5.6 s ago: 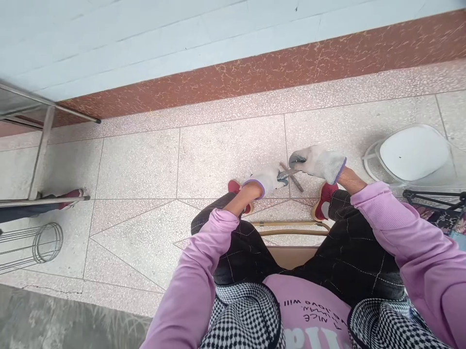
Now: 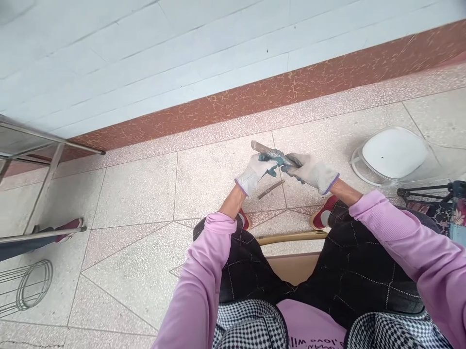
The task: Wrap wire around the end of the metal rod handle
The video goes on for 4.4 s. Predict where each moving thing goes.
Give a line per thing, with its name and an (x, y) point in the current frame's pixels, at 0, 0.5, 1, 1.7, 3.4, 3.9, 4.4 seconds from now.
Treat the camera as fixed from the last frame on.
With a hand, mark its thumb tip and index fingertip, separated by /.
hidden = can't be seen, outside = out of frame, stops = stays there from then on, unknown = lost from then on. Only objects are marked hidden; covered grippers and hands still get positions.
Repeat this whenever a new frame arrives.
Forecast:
thick wire-wrapped rod: (275, 155) (272, 154) (278, 154) (274, 152) (284, 147) (284, 143) (285, 139)
slender brown rod with wire: (271, 189) (283, 194) (279, 180) (281, 190) (286, 194) (279, 189) (273, 185)
left hand: (281, 161)/(278, 161) (284, 152)/(279, 157) (275, 157)/(274, 159) (275, 157)/(273, 158) (284, 167)/(283, 169) (271, 172)/(274, 179) (278, 165)/(281, 167)
right hand: (276, 169)/(283, 168) (278, 168)/(282, 166) (281, 165)/(284, 162) (282, 166)/(283, 163) (288, 162)/(292, 160) unknown

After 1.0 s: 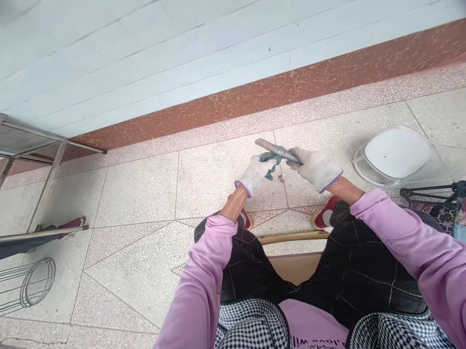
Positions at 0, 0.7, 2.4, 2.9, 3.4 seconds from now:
thick wire-wrapped rod: (280, 152) (277, 150) (287, 145) (287, 141) (288, 137)
slender brown rod with wire: (281, 178) (284, 189) (289, 193) (282, 188) (276, 184)
left hand: (278, 155)/(277, 158) (278, 156)/(276, 156) (287, 165)/(286, 168) (274, 171)/(276, 178) (281, 164)/(284, 166)
right hand: (284, 163)/(286, 161) (285, 165)/(286, 162) (291, 161)/(295, 159) unknown

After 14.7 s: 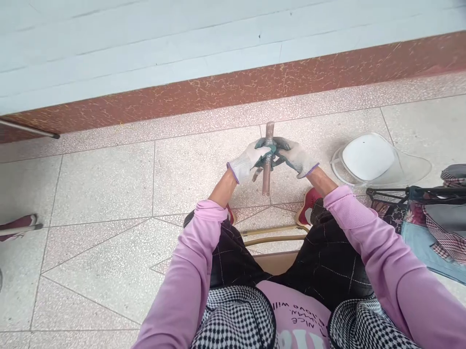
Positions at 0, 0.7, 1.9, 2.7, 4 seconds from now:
thick wire-wrapped rod: (268, 157) (255, 153) (252, 150) (177, 148) hidden
slender brown rod with wire: (258, 173) (286, 161) (258, 169) (287, 159) (345, 136)
left hand: (273, 150)/(272, 145) (261, 135)/(262, 137) (257, 138)/(266, 133) (168, 129)/(175, 128) unknown
right hand: (272, 151)/(267, 142) (274, 148)/(278, 151) (246, 166)/(245, 165) (273, 151)/(278, 151) (329, 118)/(340, 124)

